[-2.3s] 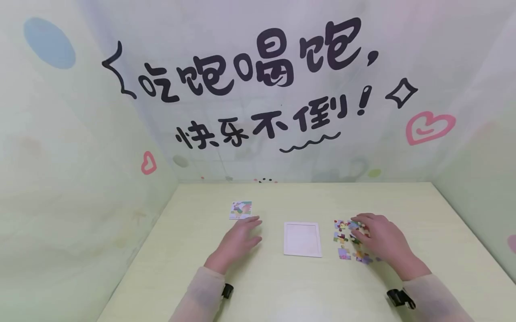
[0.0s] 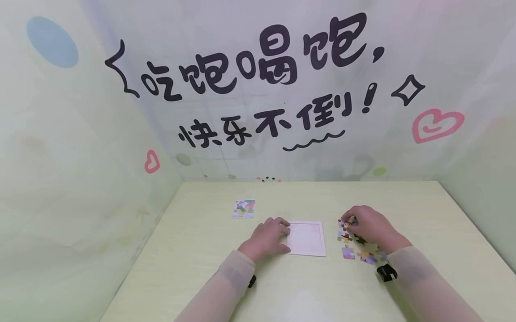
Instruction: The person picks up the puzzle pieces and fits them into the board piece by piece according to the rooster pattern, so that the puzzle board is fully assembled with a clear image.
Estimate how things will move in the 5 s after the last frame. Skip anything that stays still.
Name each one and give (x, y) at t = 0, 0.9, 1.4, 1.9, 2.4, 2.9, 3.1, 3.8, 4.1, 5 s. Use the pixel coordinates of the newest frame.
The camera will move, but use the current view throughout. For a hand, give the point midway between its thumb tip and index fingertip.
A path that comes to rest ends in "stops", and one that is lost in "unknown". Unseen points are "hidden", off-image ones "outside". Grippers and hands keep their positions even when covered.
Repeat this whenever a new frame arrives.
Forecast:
puzzle piece with rooster head: (344, 224) (343, 224) (337, 222) (326, 221) (312, 224) (305, 228) (302, 228) (296, 228) stops
right hand: (346, 227) (344, 226) (340, 225) (328, 225) (314, 227) (307, 231) (305, 231) (298, 231) (297, 229) (302, 228)

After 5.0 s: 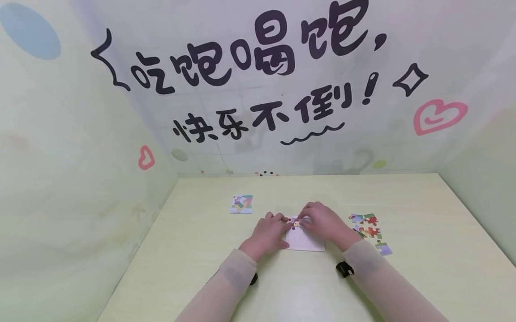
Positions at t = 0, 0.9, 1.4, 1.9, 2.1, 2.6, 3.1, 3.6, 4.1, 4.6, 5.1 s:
right hand: (301, 224) (326, 219) (340, 215) (352, 218) (356, 220) (359, 219) stops

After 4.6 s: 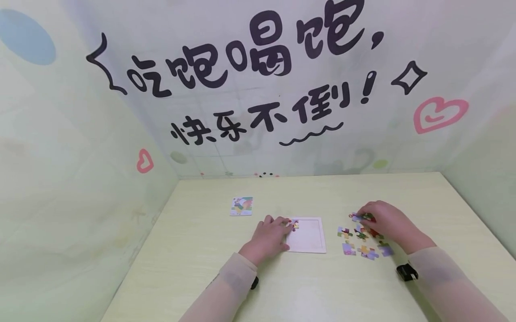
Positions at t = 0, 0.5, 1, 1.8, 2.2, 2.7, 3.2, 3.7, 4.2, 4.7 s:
blue and green puzzle piece: (356, 217) (355, 217) (353, 217) (346, 215) (343, 215) (336, 216) (333, 216) (331, 215) (322, 215) (315, 216)
right hand: (362, 223) (360, 222) (359, 222) (352, 220) (349, 221) (344, 221) (341, 222) (338, 221) (329, 220) (321, 221)

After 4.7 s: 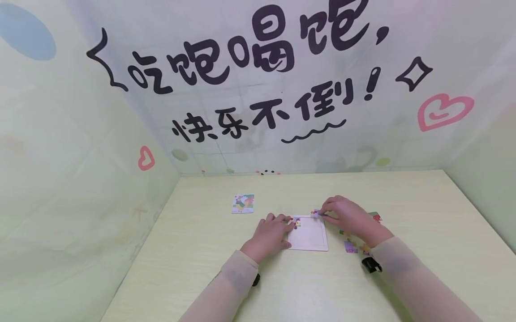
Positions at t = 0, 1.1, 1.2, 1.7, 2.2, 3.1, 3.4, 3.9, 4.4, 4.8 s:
blue and green puzzle piece: (317, 214) (308, 216) (307, 217) (305, 219) stops
right hand: (323, 220) (314, 221) (313, 221) (310, 224) (310, 225) (309, 226) (309, 226) (309, 227) (310, 224) (314, 223)

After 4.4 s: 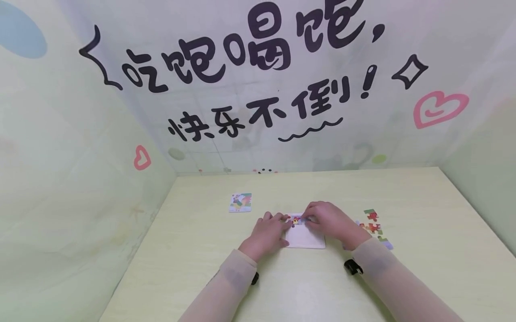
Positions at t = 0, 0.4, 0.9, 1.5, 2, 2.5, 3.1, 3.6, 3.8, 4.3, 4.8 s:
right hand: (307, 223) (311, 221) (319, 220) (327, 218) (336, 217) (345, 218) (352, 216) (359, 214) (361, 214) (367, 213) (372, 215)

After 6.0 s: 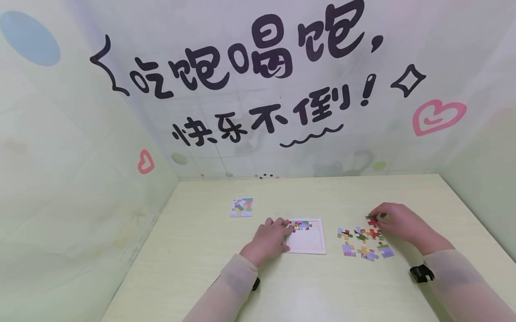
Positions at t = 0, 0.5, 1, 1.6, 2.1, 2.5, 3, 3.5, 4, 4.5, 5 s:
red and green puzzle piece: (373, 220) (373, 218) (372, 218) (364, 218) (360, 218) (353, 219) (348, 221) (344, 222) (336, 221) (330, 223) (323, 225)
right hand: (376, 222) (376, 224) (375, 224) (367, 223) (362, 223) (357, 224) (353, 226) (348, 228) (340, 228) (334, 229) (326, 230)

